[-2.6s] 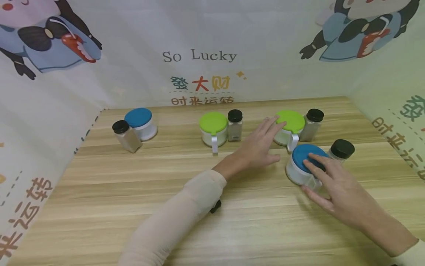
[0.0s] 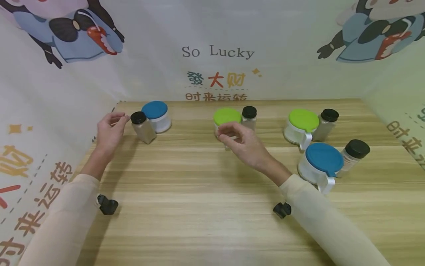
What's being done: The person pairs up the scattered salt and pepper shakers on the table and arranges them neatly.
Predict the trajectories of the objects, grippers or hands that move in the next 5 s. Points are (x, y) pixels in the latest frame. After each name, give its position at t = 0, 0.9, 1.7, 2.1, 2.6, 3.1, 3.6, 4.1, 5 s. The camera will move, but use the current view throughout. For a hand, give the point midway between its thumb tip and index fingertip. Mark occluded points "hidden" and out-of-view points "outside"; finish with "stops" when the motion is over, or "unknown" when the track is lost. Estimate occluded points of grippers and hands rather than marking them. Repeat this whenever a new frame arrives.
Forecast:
white seasoning jar with blue lid: (157, 117) (157, 117) (157, 117) (155, 115) (154, 116) (154, 116) (149, 123) (149, 126) (149, 129)
square glass shaker with black cap: (143, 128) (143, 128) (143, 128) (142, 128) (145, 131) (152, 133) (169, 134) stops
left hand: (129, 116) (128, 129) (140, 105) (144, 108) (140, 107) (145, 109) (146, 117) (151, 125) (152, 128)
right hand: (213, 134) (185, 140) (149, 127) (141, 123) (143, 126) (149, 128) (166, 129) stops

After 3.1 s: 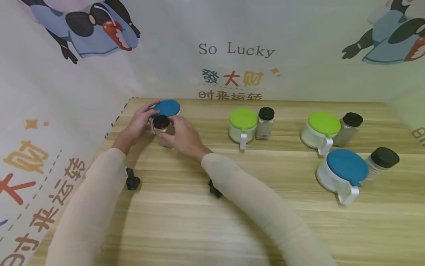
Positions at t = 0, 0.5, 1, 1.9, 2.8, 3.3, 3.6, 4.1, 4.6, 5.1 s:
white seasoning jar with blue lid: (167, 115) (163, 121) (162, 124) (162, 128) (177, 142) (193, 154) (205, 160) (231, 161) (243, 160) (246, 161)
square glass shaker with black cap: (165, 132) (182, 133) (183, 133) (185, 135) (200, 139) (217, 151) (231, 156) (257, 159) (268, 161) (270, 162)
left hand: (158, 107) (159, 115) (164, 123) (165, 127) (179, 142) (193, 154) (205, 160) (230, 161) (242, 161) (245, 161)
right hand: (162, 126) (180, 128) (181, 129) (181, 129) (197, 133) (214, 144) (226, 148) (250, 153) (261, 154) (264, 155)

